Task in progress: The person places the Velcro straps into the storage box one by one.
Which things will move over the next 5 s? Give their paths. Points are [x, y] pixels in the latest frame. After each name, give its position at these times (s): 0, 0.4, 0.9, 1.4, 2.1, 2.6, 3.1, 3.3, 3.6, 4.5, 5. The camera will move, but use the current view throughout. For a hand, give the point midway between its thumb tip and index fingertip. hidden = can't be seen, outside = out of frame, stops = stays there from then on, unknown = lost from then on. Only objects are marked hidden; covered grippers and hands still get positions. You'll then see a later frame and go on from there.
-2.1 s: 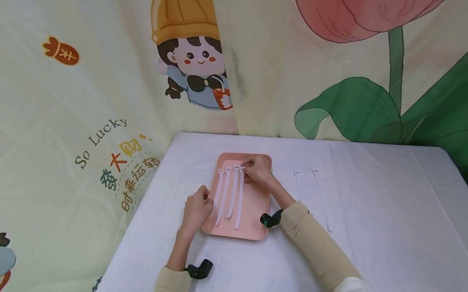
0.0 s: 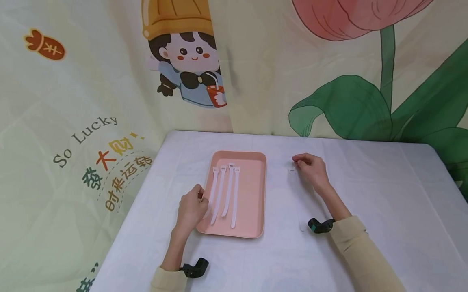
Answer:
white Velcro strap: [297, 200] [296, 200] [297, 200] [296, 200] [296, 200] [290, 198] [277, 194] [271, 192] [265, 190] [249, 188] [244, 193]
right hand: [283, 160] [280, 163] [279, 167] [282, 169] [282, 164] [278, 161] [265, 157] [260, 155] [254, 153] [238, 157] [234, 162]

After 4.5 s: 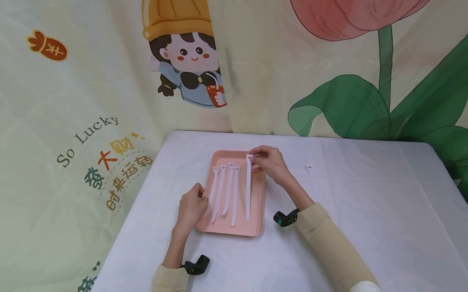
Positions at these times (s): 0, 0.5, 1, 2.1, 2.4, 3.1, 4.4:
white Velcro strap: [249, 187] [243, 192] [242, 193] stops
right hand: [238, 157] [234, 161] [233, 163] [239, 157] [252, 153] [286, 154] [298, 163]

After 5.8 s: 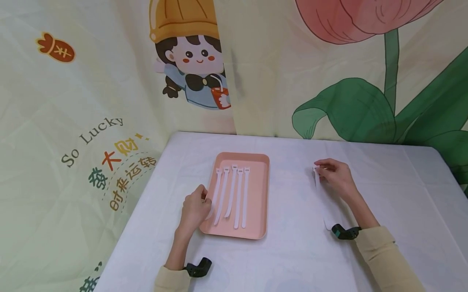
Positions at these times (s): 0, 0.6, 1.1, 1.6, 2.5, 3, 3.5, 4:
white Velcro strap: [320, 199] [322, 198] [312, 199] [303, 197] [283, 195] [269, 194] [256, 197] [254, 199]
right hand: [303, 165] [303, 163] [300, 162] [291, 160] [272, 157] [258, 156] [244, 163] [241, 167]

